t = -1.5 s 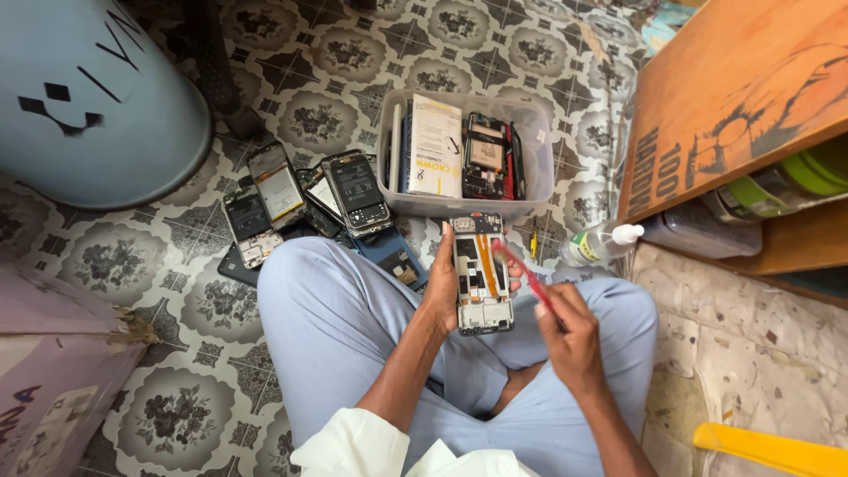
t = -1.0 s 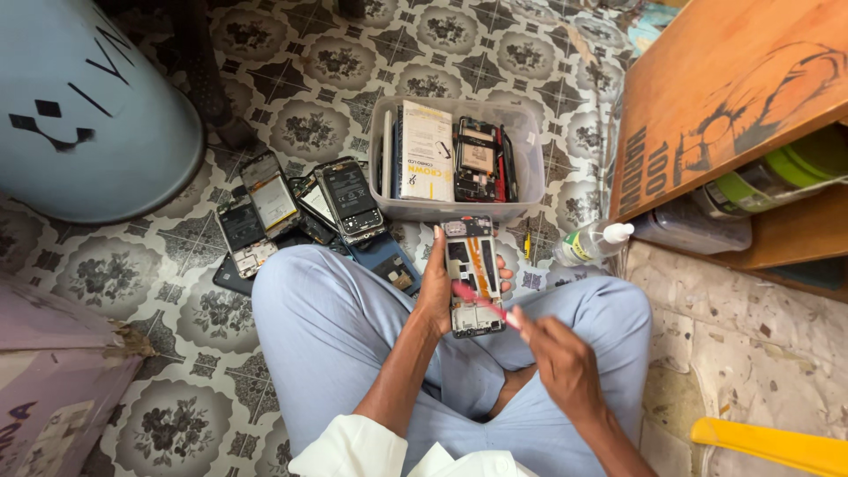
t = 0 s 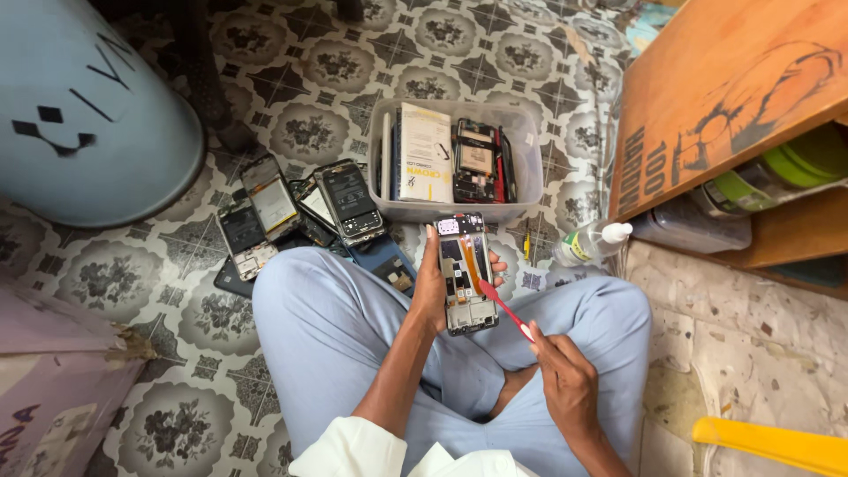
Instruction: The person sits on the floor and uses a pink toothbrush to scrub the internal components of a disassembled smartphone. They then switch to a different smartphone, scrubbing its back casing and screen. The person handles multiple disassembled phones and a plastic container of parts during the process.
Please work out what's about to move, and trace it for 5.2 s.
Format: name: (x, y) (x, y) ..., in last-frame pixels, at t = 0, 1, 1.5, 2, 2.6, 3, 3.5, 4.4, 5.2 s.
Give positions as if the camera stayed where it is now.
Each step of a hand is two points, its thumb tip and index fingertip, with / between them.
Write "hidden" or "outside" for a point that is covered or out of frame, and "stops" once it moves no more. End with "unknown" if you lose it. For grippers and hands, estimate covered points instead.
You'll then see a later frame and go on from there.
pink toothbrush: (513, 317) (509, 262) (486, 270) (523, 260) (506, 258) (480, 270) (524, 275) (509, 322) (493, 330)
opened smartphone with orange ribbon cables: (466, 273) (479, 281) (480, 282) (471, 277) (479, 281) (479, 279) (474, 277) (466, 271) (445, 260)
left hand: (425, 229)/(486, 241) (444, 232)/(503, 258) (445, 234)/(502, 254) (433, 231)/(498, 254) (440, 237)/(495, 251) (445, 238)/(495, 246) (429, 234)/(496, 240) (424, 229)/(485, 239) (389, 231)/(448, 216)
right hand: (536, 347)/(532, 320) (528, 296)/(518, 274) (505, 301)/(504, 275) (540, 293)/(538, 268) (523, 292)/(518, 267) (501, 301)/(498, 273) (530, 295)/(531, 269) (524, 357)/(527, 331) (518, 365)/(512, 341)

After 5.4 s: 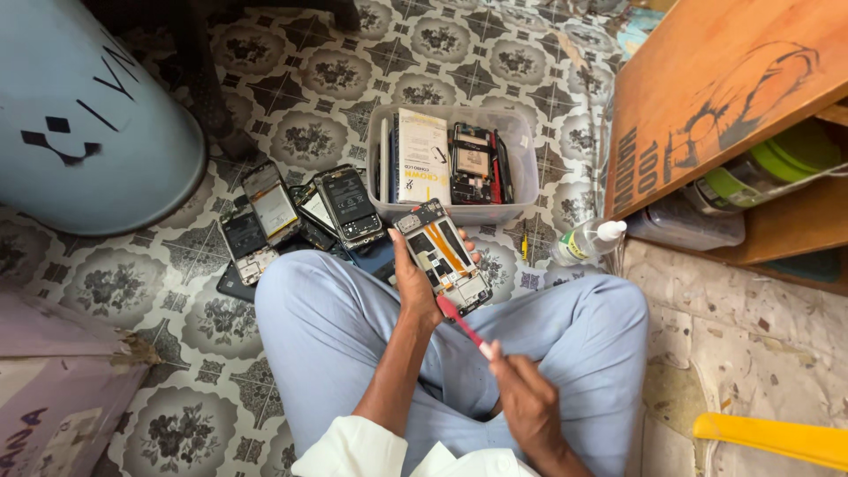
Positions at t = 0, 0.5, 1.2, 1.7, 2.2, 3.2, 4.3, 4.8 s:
pink toothbrush: (474, 337) (486, 354) (509, 332) (507, 304) (505, 285) (508, 299) (515, 307) (512, 332)
opened smartphone with orange ribbon cables: (443, 260) (450, 259) (436, 257) (446, 265) (457, 272) (472, 281) (463, 271) (455, 268)
left hand: (389, 233)/(447, 219) (399, 230)/(465, 231) (374, 236)/(433, 213) (390, 239)/(449, 221) (409, 237)/(475, 239) (442, 233)/(499, 262) (424, 225)/(482, 236) (408, 225)/(475, 240)
right hand: (496, 367)/(493, 342) (506, 387)/(509, 361) (527, 367)/(528, 342) (524, 338)/(525, 313) (523, 317)/(522, 289) (536, 324)/(528, 318) (541, 345)/(541, 322) (536, 366)/(534, 341)

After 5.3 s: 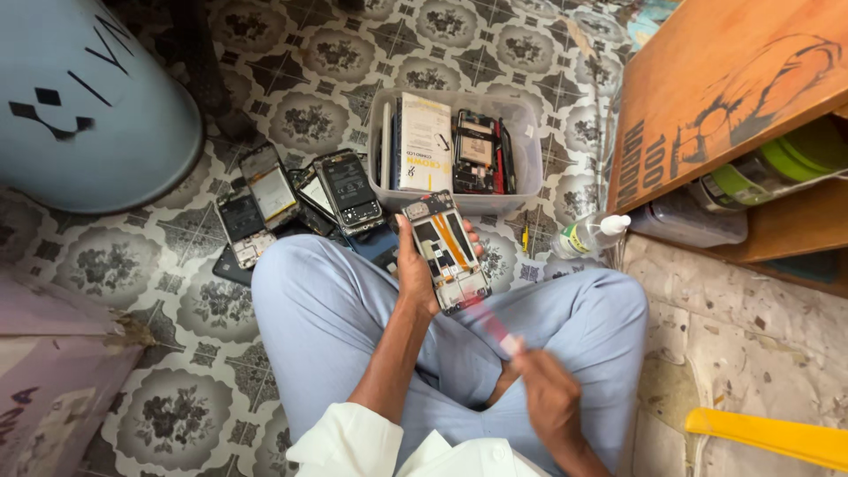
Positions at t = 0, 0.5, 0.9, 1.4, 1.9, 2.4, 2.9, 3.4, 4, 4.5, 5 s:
pink toothbrush: (497, 330) (511, 277) (518, 314) (512, 310) (507, 243) (480, 256) (481, 258) (467, 263) (466, 286) (477, 311) (487, 349)
opened smartphone with orange ribbon cables: (447, 252) (463, 260) (462, 255) (459, 259) (471, 265) (471, 266) (474, 269) (475, 273) (470, 268) (467, 260) (446, 255)
left hand: (395, 217)/(459, 216) (418, 215)/(493, 221) (414, 221)/(471, 214) (417, 222)/(477, 217) (427, 225)/(494, 232) (431, 226)/(500, 231) (429, 233)/(495, 235) (432, 236)/(490, 234) (415, 235)/(487, 246) (412, 226)/(483, 233) (388, 222)/(444, 203)
right hand: (522, 363)/(520, 358) (526, 311)/(529, 285) (532, 350)/(537, 324) (527, 346)/(532, 320) (519, 281)/(520, 260) (495, 293)/(492, 276) (487, 297)/(492, 279) (479, 300)/(482, 277) (483, 326)/(482, 303) (494, 351)/(496, 325) (504, 384)/(508, 358)

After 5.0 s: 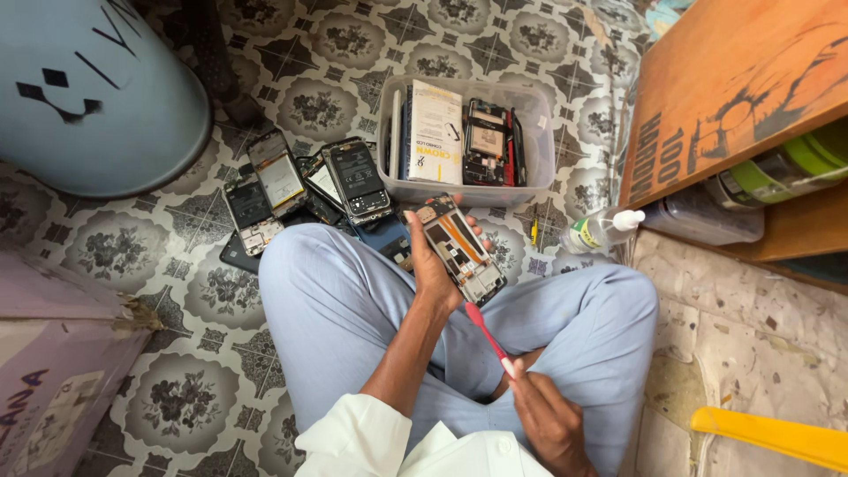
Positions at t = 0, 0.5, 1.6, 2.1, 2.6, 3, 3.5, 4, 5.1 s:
pink toothbrush: (497, 347) (522, 326) (530, 312) (528, 315) (530, 253) (507, 276) (518, 268) (537, 257) (518, 319)
opened smartphone with orange ribbon cables: (460, 250) (459, 251) (482, 263) (485, 268) (500, 285) (495, 280) (497, 280) (501, 283) (483, 267)
left hand: (403, 213)/(461, 197) (397, 216)/(457, 195) (434, 214)/(498, 209) (439, 216)/(506, 215) (462, 233)/(520, 245) (452, 229)/(519, 231) (455, 231)/(518, 230) (468, 229)/(528, 252) (437, 216)/(503, 213)
right hand: (512, 384)/(518, 357) (537, 364)/(537, 352) (542, 353)/(548, 328) (538, 353)/(544, 329) (538, 295)/(540, 275) (515, 317)/(519, 293) (527, 300)/(524, 307) (542, 297)/(548, 274) (538, 352)/(538, 333)

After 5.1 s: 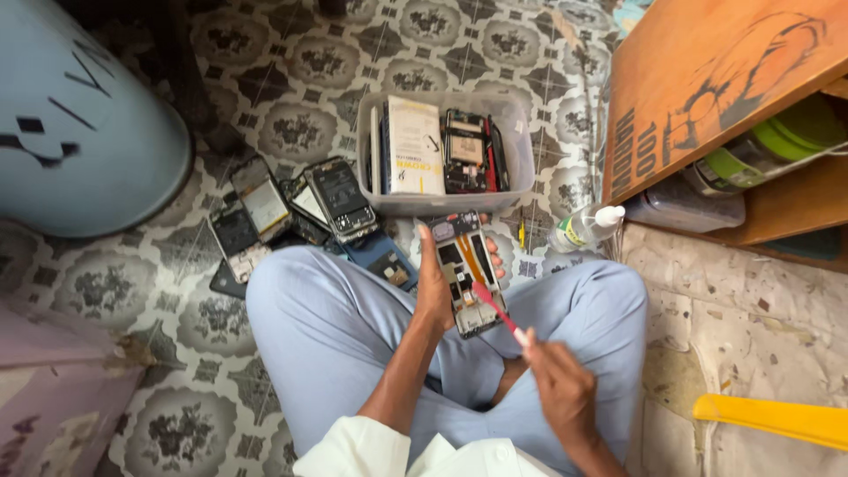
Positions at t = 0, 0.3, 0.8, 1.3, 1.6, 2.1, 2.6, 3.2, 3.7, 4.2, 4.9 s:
pink toothbrush: (507, 322) (504, 330) (496, 341) (482, 343) (491, 323) (492, 332) (547, 277) (529, 260) stops
opened smartphone with orange ribbon cables: (468, 273) (462, 271) (448, 264) (446, 262) (441, 263) (430, 260) (408, 247) (328, 208) (308, 198) (310, 209) (300, 212)
black smartphone screen: (501, 158) (501, 158) (501, 158) (501, 158) (501, 158) (501, 158) (501, 158) (501, 158) (501, 158) (501, 158) (490, 144)
left hand: (418, 227)/(483, 218) (411, 227)/(476, 219) (392, 227)/(455, 210) (385, 228)/(448, 207) (382, 233)/(442, 208) (366, 235)/(425, 207) (338, 229)/(398, 197) (306, 194)/(302, 181) (288, 164)/(288, 160) (290, 177)/(275, 175) (505, 167)/(484, 165)
right hand: (530, 353)/(529, 334) (524, 363)/(521, 353) (519, 379)/(516, 363) (504, 375)/(504, 353) (515, 360)/(512, 339) (510, 365)/(510, 339) (552, 320)/(557, 301) (534, 295)/(537, 277) stops

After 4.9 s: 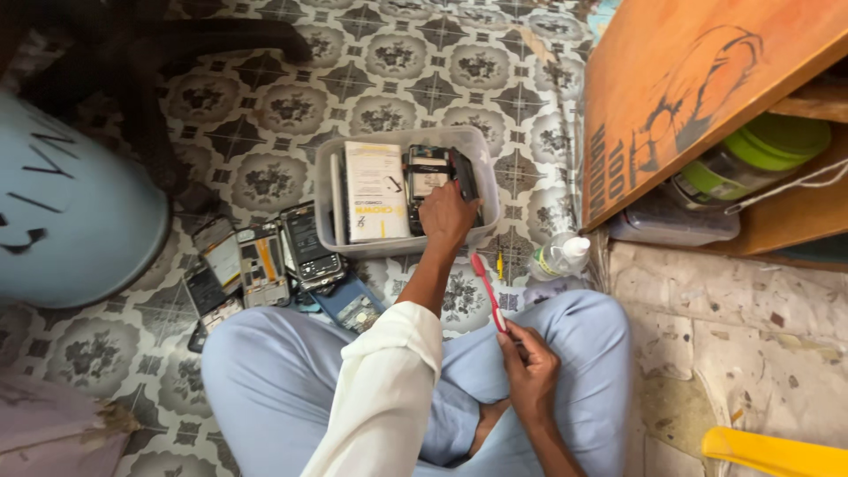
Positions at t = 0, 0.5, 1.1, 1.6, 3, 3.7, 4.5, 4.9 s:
pink toothbrush: (493, 299) (488, 295) (472, 328) (436, 356) (448, 285) (442, 291) (465, 301) (453, 276)
black smartphone screen: (462, 174) (401, 187) (433, 279) (427, 279) (449, 288) (452, 289) (436, 282) (435, 284)
left hand: (474, 199)/(453, 198) (388, 217)/(383, 202) (401, 280)/(445, 271) (381, 279)/(441, 278) (408, 286)/(457, 286) (414, 286)/(460, 290) (396, 282)/(440, 278) (392, 286)/(433, 274)
right hand: (501, 336)/(503, 320) (496, 335)/(498, 321) (485, 363)/(488, 342) (467, 379)/(462, 357) (472, 316)/(467, 291) (470, 323)/(463, 298) (483, 332)/(480, 311) (466, 314)/(466, 289)

